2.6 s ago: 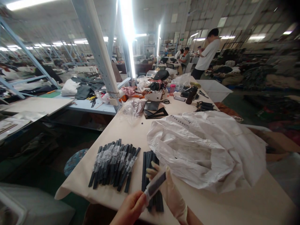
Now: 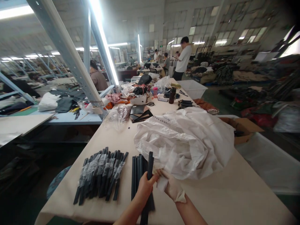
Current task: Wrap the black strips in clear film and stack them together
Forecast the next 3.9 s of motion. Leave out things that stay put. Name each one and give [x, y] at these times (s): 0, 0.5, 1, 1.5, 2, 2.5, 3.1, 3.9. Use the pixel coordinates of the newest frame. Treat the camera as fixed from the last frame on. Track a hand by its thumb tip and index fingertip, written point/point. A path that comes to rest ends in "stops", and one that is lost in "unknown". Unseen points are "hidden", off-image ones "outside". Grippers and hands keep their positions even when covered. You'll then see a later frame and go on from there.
black strip: [150, 169] [152, 162] [150, 171] [147, 183] [145, 184] [147, 178] [135, 180] hidden
bunch of black strips: hidden hidden hidden [138, 178] [135, 178] [135, 182] [123, 191] [93, 176]
clear film piece: [162, 184] [165, 190] [162, 187] [160, 188] [164, 191] [157, 191] [143, 195] [125, 177]
right hand: [160, 170]/[160, 170] [161, 174]/[161, 173] [160, 166]/[159, 169] [157, 166]/[157, 171] [156, 169]/[156, 177] [145, 175]/[147, 185] [139, 168]/[135, 171] [127, 160]/[122, 165]

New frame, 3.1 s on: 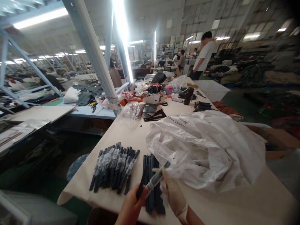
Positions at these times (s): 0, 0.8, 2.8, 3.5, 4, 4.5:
bunch of black strips: [141, 189] [110, 168] [134, 176] [112, 167] hidden hidden
black strip: hidden hidden [144, 170] [115, 154] hidden hidden
black strip: hidden hidden hidden hidden [139, 174] [149, 184]
clear film piece: [165, 199] [142, 175] [151, 172] [142, 169] [144, 181] hidden
left hand: [149, 187]/[148, 192] [115, 167]/[117, 170] [137, 179]/[136, 189] [115, 164]/[117, 167] [144, 170]/[142, 175] [148, 191]/[150, 202]
right hand: [160, 170]/[154, 171] [144, 158]/[138, 162] [146, 161]/[141, 165] [146, 153]/[139, 158] [144, 167]/[143, 172] [162, 165]/[157, 169]

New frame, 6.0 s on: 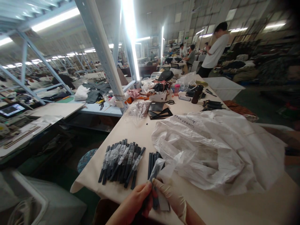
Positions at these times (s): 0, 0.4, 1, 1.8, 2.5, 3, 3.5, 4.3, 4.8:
black strip: [153, 176] [151, 168] [144, 181] [136, 161] [136, 161] [136, 161] [136, 161] hidden hidden
black strip: hidden hidden hidden hidden [152, 174] [163, 188] [160, 187] [124, 153] hidden
black strip: hidden hidden hidden hidden [148, 172] [150, 186] [149, 180] [127, 156] [139, 157]
clear film piece: [163, 170] [160, 174] [155, 162] [156, 162] hidden hidden hidden hidden hidden
clear film piece: hidden hidden hidden hidden [182, 166] [181, 162] [168, 177] [124, 153] hidden
clear film piece: hidden hidden hidden hidden hidden hidden hidden [177, 163] [172, 158]
left hand: [150, 184]/[154, 199] [144, 179]/[143, 184] [138, 175]/[138, 183] [152, 169]/[152, 172] [154, 177]/[153, 180] [153, 200]/[150, 208] [152, 190]/[149, 195] [122, 162]/[123, 160] [133, 160]/[134, 160]
right hand: [156, 177]/[154, 182] [157, 171]/[152, 170] [146, 161]/[142, 161] [153, 167]/[151, 167] [184, 171]/[183, 174] [182, 162]/[178, 168] [165, 173]/[154, 171] [175, 165]/[174, 167] [167, 159]/[167, 164]

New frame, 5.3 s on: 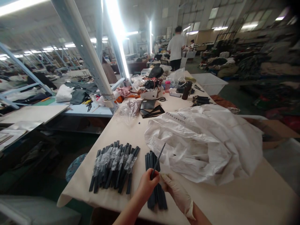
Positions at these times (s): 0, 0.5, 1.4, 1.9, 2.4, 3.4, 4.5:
black strip: [156, 165] [152, 185] [152, 175] [150, 176] [133, 172] [131, 163] [131, 163]
bunch of black strips: hidden hidden hidden hidden hidden [148, 177] [147, 194]
clear film piece: [166, 161] [167, 166] [156, 170] [149, 177] [131, 177] [130, 164] [130, 164]
left hand: [160, 175]/[159, 177] [145, 196]/[145, 192] [145, 186]/[146, 180] [142, 183]/[138, 191] [127, 178]/[127, 183] [151, 176]/[149, 173] [152, 213]/[150, 213]
right hand: [163, 175]/[161, 179] [170, 164]/[167, 166] [151, 175]/[148, 181] [156, 161]/[146, 163] [145, 168]/[137, 172] [176, 170]/[176, 169] [178, 169]/[178, 180]

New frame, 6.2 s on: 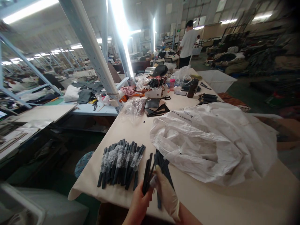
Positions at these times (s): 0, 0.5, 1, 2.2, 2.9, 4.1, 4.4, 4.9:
black strip: [154, 180] [144, 170] [144, 166] stops
bunch of black strips: [147, 177] [139, 166] [149, 162] [153, 187] [149, 183] [145, 168] [147, 169] [143, 165]
black strip: hidden hidden [153, 156] [164, 192] [167, 181] [153, 162] [156, 159] [144, 161]
clear film piece: hidden hidden [162, 164] [176, 169] [177, 165] [153, 162] [152, 164] [144, 162]
left hand: [153, 187]/[150, 191] [143, 168]/[143, 170] [156, 165]/[155, 166] [156, 202]/[157, 207] [158, 196]/[152, 194] [153, 175]/[149, 180] [152, 174]/[149, 179] [143, 169]/[142, 174]
right hand: [156, 169]/[148, 170] [168, 155]/[169, 158] [167, 159]/[166, 165] [176, 162]/[177, 172] [179, 164]/[172, 170] unknown

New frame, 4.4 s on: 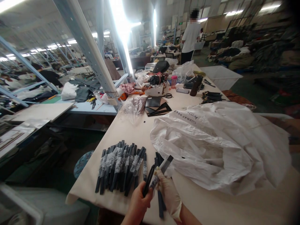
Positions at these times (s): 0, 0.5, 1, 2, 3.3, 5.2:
bunch of black strips: [149, 181] [144, 175] [152, 179] outside [151, 210] hidden
black strip: [159, 173] [146, 174] [136, 167] hidden hidden hidden
black strip: hidden hidden hidden [173, 215] [161, 189] [139, 173]
clear film piece: [155, 179] [145, 174] [135, 169] hidden hidden hidden
clear film piece: hidden [162, 174] [163, 182] [178, 181] [159, 194] [139, 175]
left hand: [155, 188]/[151, 193] [144, 180]/[143, 185] [157, 182]/[156, 187] outside [156, 213]/[153, 219] unknown
right hand: [158, 169]/[155, 173] [150, 166]/[150, 176] [163, 171]/[153, 172] [185, 182]/[180, 190] [170, 184]/[155, 185] unknown

